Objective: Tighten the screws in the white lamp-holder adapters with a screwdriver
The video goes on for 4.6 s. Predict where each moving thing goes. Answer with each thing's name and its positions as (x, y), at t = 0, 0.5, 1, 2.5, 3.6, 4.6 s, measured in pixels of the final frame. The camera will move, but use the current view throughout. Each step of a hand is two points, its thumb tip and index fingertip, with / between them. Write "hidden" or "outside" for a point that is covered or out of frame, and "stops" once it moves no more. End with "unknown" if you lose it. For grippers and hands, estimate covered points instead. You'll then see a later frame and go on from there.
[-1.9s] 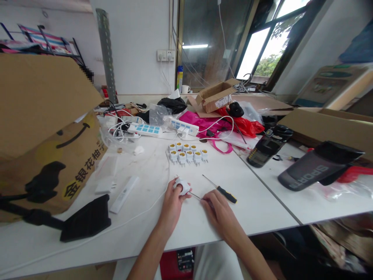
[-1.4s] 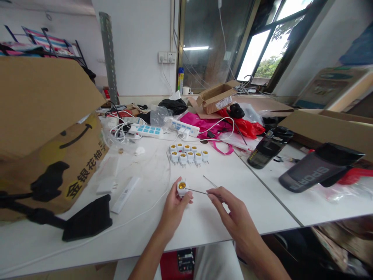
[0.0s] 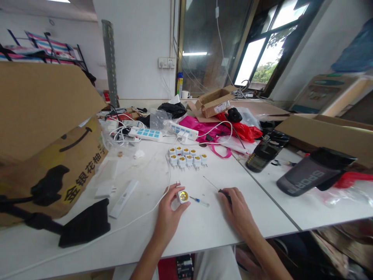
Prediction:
white lamp-holder adapter: (183, 197) (184, 198) (184, 199) (184, 199) (184, 199) (182, 206)
black and yellow screwdriver: (221, 192) (213, 203) (202, 199) (213, 193) (224, 183) (206, 164)
brass threaded socket sleeve: (184, 196) (184, 198) (185, 199) (185, 199) (185, 199) (183, 205)
left hand: (187, 202)/(185, 189) (188, 205)/(185, 191) (189, 205)/(186, 192) (189, 205)/(187, 193) (189, 204)/(186, 192) (182, 214)/(183, 198)
right hand: (221, 194)/(221, 195) (205, 207)/(203, 209) (200, 205)/(200, 207) (201, 206)/(194, 207) (202, 203)/(201, 204) (199, 203)/(196, 204)

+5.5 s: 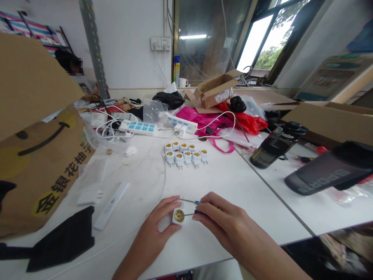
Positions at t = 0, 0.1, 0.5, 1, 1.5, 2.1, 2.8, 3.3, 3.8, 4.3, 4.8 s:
black and yellow screwdriver: (197, 213) (197, 216) (196, 212) (197, 208) (196, 210) (198, 216) (202, 222) (202, 215) (199, 211) (198, 210) (196, 209)
left hand: (176, 224)/(181, 204) (175, 225)/(182, 205) (176, 224)/(181, 203) (177, 219)/(178, 207) (175, 214)/(175, 215) (175, 215)/(178, 217) (176, 218)/(182, 219) (181, 225)/(182, 207) (180, 223)/(182, 208) (179, 224)/(183, 209) (179, 223)/(185, 210)
right hand: (197, 215)/(193, 218) (197, 216)/(192, 220) (196, 215)/(191, 217) (200, 212)/(193, 212) (199, 214)/(193, 213) (200, 219)/(194, 220) (203, 224)/(195, 225) (202, 214)/(196, 219) (197, 211)/(193, 215) (195, 211)/(192, 216) (193, 212)/(190, 217)

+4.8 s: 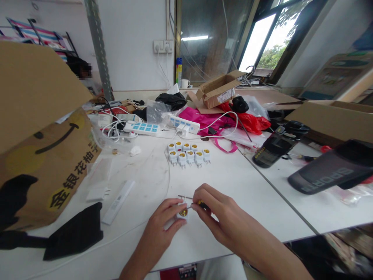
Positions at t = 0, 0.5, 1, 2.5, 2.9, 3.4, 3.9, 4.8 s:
black and yellow screwdriver: (199, 205) (195, 205) (191, 206) (186, 204) (185, 203) (191, 207) (197, 207) (229, 195)
left hand: (183, 219)/(188, 207) (182, 220)/(188, 207) (183, 220)/(188, 207) (183, 218)/(186, 208) (185, 219)/(187, 211) (183, 219)/(187, 210) (183, 218)/(187, 208) (183, 220)/(186, 222)
right hand: (196, 207)/(193, 211) (197, 208)/(190, 212) (195, 213)/(187, 216) (190, 212)/(184, 215) (193, 210)/(185, 213) (182, 210)/(191, 210) (184, 206)/(199, 213) (230, 199)/(232, 196)

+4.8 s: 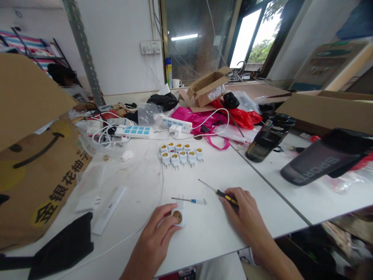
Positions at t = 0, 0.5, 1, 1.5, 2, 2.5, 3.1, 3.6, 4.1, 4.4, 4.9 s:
white lamp-holder adapter: (178, 216) (187, 208) (183, 199) (180, 203) (174, 206) (175, 216) stops
black and yellow screwdriver: (221, 194) (213, 206) (213, 206) (213, 206) (213, 206) (213, 202) (195, 209) (191, 209) (187, 211) (187, 212) (192, 213)
brass threaded socket sleeve: (177, 216) (181, 211) (178, 203) (176, 206) (173, 205) (176, 213) stops
left hand: (174, 224)/(178, 226) (183, 220)/(187, 211) (178, 212)/(183, 208) (177, 213)/(179, 210) (173, 214)/(177, 209) (174, 221)/(176, 212) (175, 218)/(179, 206) stops
right hand: (223, 198)/(225, 195) (188, 207)/(184, 199) (185, 199)/(183, 192) (182, 201)/(180, 197) (187, 207)/(184, 200) (215, 205)/(213, 204) (201, 211)/(195, 211) (196, 212)/(188, 211) (195, 216)/(181, 216) (199, 220)/(183, 218) (200, 220)/(186, 217)

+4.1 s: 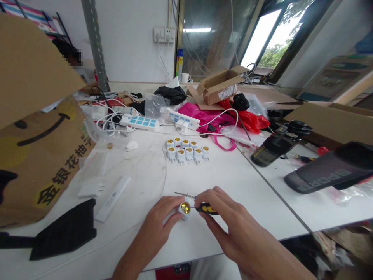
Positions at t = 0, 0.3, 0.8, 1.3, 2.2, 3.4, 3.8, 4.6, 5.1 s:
white lamp-holder adapter: (185, 210) (184, 210) (184, 210) (184, 211) (186, 212) (194, 195) (197, 196) (193, 195) (189, 215)
black and yellow screwdriver: (203, 208) (202, 209) (208, 211) (233, 212) (230, 204) (216, 203) (209, 199) (203, 195) (209, 219)
brass threaded socket sleeve: (185, 208) (186, 208) (185, 208) (186, 208) (187, 209) (193, 195) (190, 194) (183, 193) (165, 183)
left hand: (181, 213)/(187, 201) (181, 213)/(187, 201) (181, 215)/(185, 200) (182, 218)/(185, 201) (183, 199)/(187, 190) (169, 191)/(172, 187) (188, 194)/(185, 192) (182, 192)/(180, 197) (163, 184)/(164, 185)
right hand: (207, 213)/(194, 212) (210, 217)/(196, 214) (213, 218)/(199, 213) (229, 211)/(227, 206) (232, 206)/(229, 203) (196, 204)/(206, 203) (201, 207)/(200, 197) (200, 205)/(195, 195) (195, 224)/(202, 223)

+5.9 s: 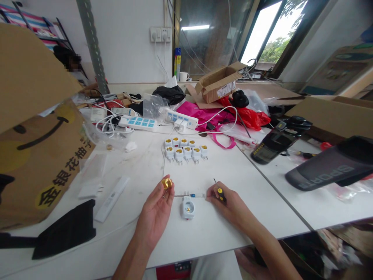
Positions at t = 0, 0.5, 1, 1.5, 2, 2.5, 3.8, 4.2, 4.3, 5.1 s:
black and yellow screwdriver: (220, 193) (225, 192) (230, 192) (226, 190) (228, 190) (228, 191) (168, 174) (166, 177) (166, 182) (224, 183)
brass threaded socket sleeve: (167, 184) (168, 184) (164, 183) (165, 183) (165, 182) (166, 180) (169, 172) (164, 170) (165, 172) (206, 177)
left hand: (164, 187)/(165, 178) (164, 186)/(166, 181) (159, 184)/(163, 182) (160, 182)/(166, 180) (160, 182)/(167, 180) (163, 180)/(168, 178) (168, 173)/(174, 165) (163, 173)/(170, 166) (163, 172)/(170, 167) (166, 175)/(169, 183)
right hand: (209, 196)/(211, 198) (211, 192)/(217, 195) (217, 192)/(221, 194) (218, 191)/(220, 194) (221, 191)/(224, 193) (223, 191)/(225, 195) (177, 182)/(173, 179) (170, 184)/(167, 181) (168, 188)/(166, 184) (202, 180)/(215, 188)

